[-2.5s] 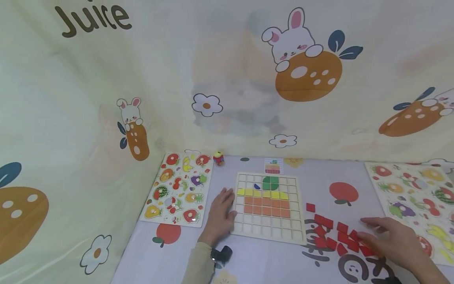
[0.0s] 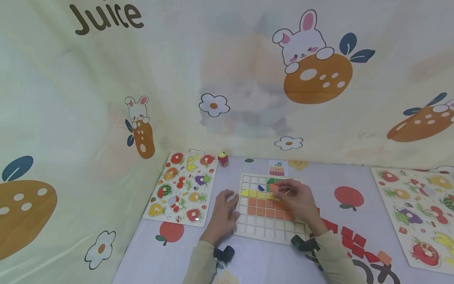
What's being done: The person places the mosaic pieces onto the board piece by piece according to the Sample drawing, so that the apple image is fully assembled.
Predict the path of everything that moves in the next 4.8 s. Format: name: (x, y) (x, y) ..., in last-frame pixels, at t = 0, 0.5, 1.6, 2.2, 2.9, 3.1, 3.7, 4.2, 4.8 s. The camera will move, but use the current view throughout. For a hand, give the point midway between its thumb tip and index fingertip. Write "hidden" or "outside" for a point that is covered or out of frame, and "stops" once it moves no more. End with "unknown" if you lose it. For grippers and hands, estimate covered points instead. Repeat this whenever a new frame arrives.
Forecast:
orange square tile: (275, 188) (252, 197) (243, 201) stops
orange square tile: (384, 258) (384, 258) (384, 258) (384, 258) (384, 258) (384, 258) (383, 259) (386, 265) (373, 236)
right hand: (280, 187) (256, 196) (251, 199) (257, 198) (368, 238) (378, 252) (380, 258) (382, 267) (373, 230)

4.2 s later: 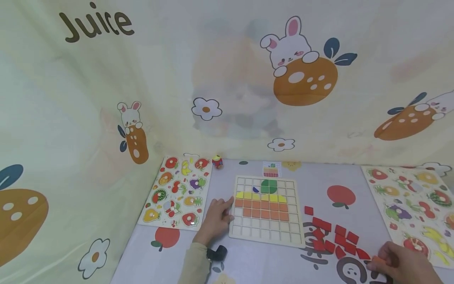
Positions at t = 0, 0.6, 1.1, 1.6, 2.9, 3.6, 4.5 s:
orange square tile: (377, 261) (365, 233) (314, 208) (253, 207) (238, 211) stops
right hand: (375, 263) (365, 227) (317, 203) (259, 205) (244, 209) (305, 205) (310, 204)

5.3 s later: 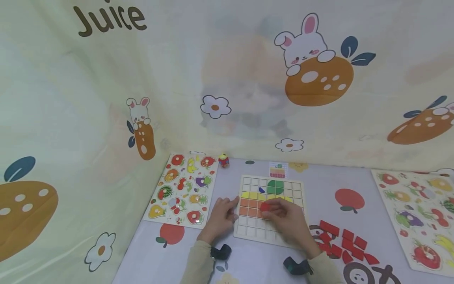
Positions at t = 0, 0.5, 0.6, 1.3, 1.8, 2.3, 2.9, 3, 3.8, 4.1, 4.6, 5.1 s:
red square tile: (265, 207) (245, 218) stops
red square tile: (324, 226) (324, 226) (324, 226) (324, 226) (324, 225) (324, 224) (327, 220) (325, 215) (268, 217) (254, 222) stops
right hand: (269, 207) (249, 217) (248, 217) (249, 218) (285, 209) (326, 220) (327, 216) (323, 211) (274, 215) (261, 219) stops

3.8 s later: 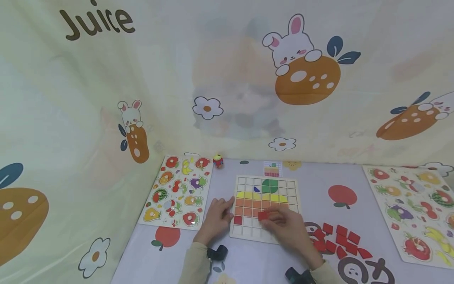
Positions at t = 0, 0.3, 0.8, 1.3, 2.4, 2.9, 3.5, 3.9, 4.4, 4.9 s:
red square tile: (263, 216) (250, 221) stops
red square tile: (328, 229) (328, 229) (328, 229) (328, 229) (328, 229) (328, 229) (328, 229) (328, 226) (321, 211) (281, 208)
right hand: (269, 214) (257, 219) (254, 220) (254, 218) (253, 217) (265, 212) (328, 219) (328, 223) (324, 207) (286, 206)

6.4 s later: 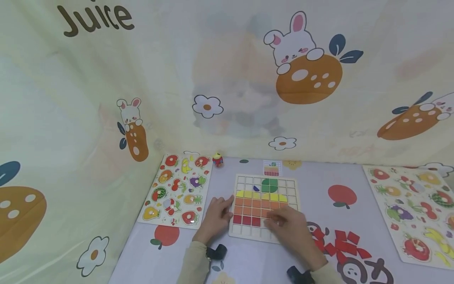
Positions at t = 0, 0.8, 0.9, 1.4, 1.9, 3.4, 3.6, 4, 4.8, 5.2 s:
red square tile: (319, 234) (320, 231) (320, 228) (328, 223) (330, 225) (269, 220) (267, 223) stops
right hand: (273, 215) (318, 224) (319, 222) (330, 220) (333, 224) (275, 219) (273, 221) (273, 220) (289, 217) (319, 237)

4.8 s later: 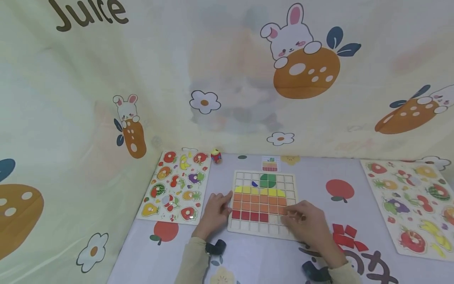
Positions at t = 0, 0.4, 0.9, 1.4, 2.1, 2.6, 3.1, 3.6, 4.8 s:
red square tile: (317, 239) (316, 238) (320, 227) (311, 209) (277, 215) (274, 218) stops
red square tile: (328, 242) (328, 242) (328, 242) (328, 242) (328, 242) (328, 242) (328, 242) (328, 242) (331, 222)
right hand: (288, 212) (317, 231) (321, 224) (313, 205) (283, 212) (280, 214) (280, 215) (283, 213) (328, 217)

